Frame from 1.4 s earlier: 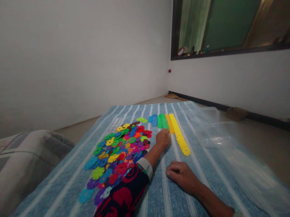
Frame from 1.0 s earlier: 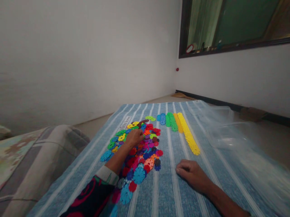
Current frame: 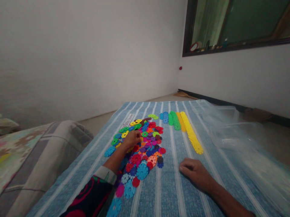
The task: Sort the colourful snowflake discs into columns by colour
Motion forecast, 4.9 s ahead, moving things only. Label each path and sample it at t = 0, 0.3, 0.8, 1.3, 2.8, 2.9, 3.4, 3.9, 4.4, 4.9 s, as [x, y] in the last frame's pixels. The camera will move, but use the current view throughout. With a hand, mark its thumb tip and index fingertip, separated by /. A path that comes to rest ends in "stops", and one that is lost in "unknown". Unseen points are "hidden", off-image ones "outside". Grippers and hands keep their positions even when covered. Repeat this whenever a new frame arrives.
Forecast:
small amber snowflake disc: [141, 139] [137, 136] [163, 132] [182, 128] [183, 131] stops
left hand: [139, 140]/[140, 139] [135, 137]/[137, 137] [160, 132]/[163, 133] [179, 128]/[182, 127] [149, 148]/[149, 149] [148, 147]/[147, 149] [144, 148]/[146, 149] [142, 145]/[144, 147] [137, 144]/[141, 145] [136, 143]/[139, 145]

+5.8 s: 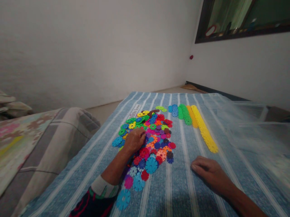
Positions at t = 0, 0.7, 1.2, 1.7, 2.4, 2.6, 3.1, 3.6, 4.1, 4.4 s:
left hand: [144, 134]/[145, 136] [160, 140]/[161, 133] [156, 137]/[154, 141] [166, 137]/[163, 133] [162, 146]/[161, 143] [160, 145]/[160, 144] [159, 145]/[160, 144] [160, 146]/[160, 146] [158, 144]/[158, 145] [157, 141]/[156, 143]
right hand: [191, 166]/[194, 175] [191, 165]/[193, 174] [191, 166]/[193, 174] [190, 165]/[192, 173] [190, 165]/[192, 174] [190, 164]/[192, 173] [189, 163]/[190, 171] [186, 158]/[187, 165] [180, 152]/[181, 159] [181, 152]/[180, 158]

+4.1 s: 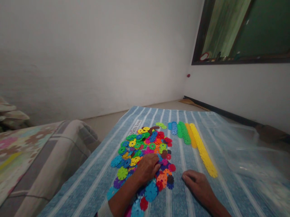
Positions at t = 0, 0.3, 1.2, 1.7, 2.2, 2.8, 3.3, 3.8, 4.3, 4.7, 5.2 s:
left hand: [160, 165]/[159, 166] [159, 162]/[158, 164] [172, 146]/[171, 143] [156, 145]/[157, 148] unknown

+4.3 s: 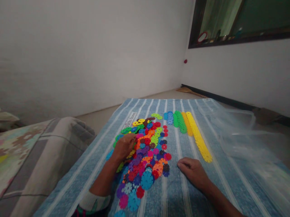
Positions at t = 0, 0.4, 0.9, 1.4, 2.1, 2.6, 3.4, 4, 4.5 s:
green snowflake disc: hidden hidden hidden [142, 127] [180, 127] [176, 125] [176, 125] [176, 125] hidden
green snowflake disc: hidden hidden hidden hidden hidden hidden hidden [135, 129] [176, 129]
left hand: [134, 139]/[136, 140] [125, 140]/[127, 141] [133, 134]/[133, 135] [142, 127]/[142, 129] [179, 128]/[181, 130] [171, 127]/[173, 129] [136, 130]/[138, 130] [135, 128]/[135, 130] [173, 129]/[174, 132]

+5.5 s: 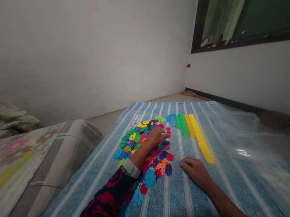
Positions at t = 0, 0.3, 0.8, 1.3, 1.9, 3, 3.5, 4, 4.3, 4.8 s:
small amber snowflake disc: hidden hidden [124, 152] [122, 152] [133, 157] [196, 135] [194, 134] [188, 140] stops
left hand: [167, 136]/[167, 137] [134, 140]/[135, 142] [126, 153]/[127, 152] [127, 147]/[127, 151] [139, 154]/[141, 158] [123, 146]/[125, 148] [124, 148]/[126, 150] [127, 152]/[129, 154] [129, 152]/[131, 153] [130, 150]/[131, 152]
right hand: [181, 163]/[180, 169] [181, 164]/[181, 170] [182, 165]/[182, 170] [182, 165]/[183, 170] [148, 157]/[148, 153] [199, 135]/[197, 135] [196, 134]/[195, 131] [165, 143]/[165, 143] [147, 150]/[148, 152] [135, 152]/[136, 153]

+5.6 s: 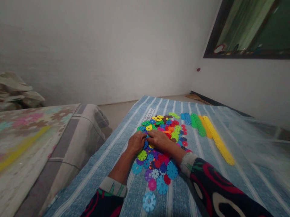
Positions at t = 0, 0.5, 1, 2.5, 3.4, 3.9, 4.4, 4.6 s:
small amber snowflake disc: [148, 136] [170, 131] [210, 133] [210, 138] [210, 138] [210, 138] hidden hidden
small amber snowflake disc: hidden hidden hidden [144, 139] [145, 138] [150, 136] [198, 130] [211, 132]
left hand: [145, 138]/[147, 139] [145, 137]/[147, 138] [142, 132]/[142, 132] [144, 138]/[141, 140] [142, 137]/[141, 140] [142, 134]/[140, 138] stops
right hand: [149, 142]/[149, 142] [170, 132]/[168, 135] [212, 132]/[209, 133] [146, 141]/[149, 139] [147, 139]/[148, 138] [148, 136]/[149, 137] [199, 128]/[197, 130] [211, 131]/[209, 133]

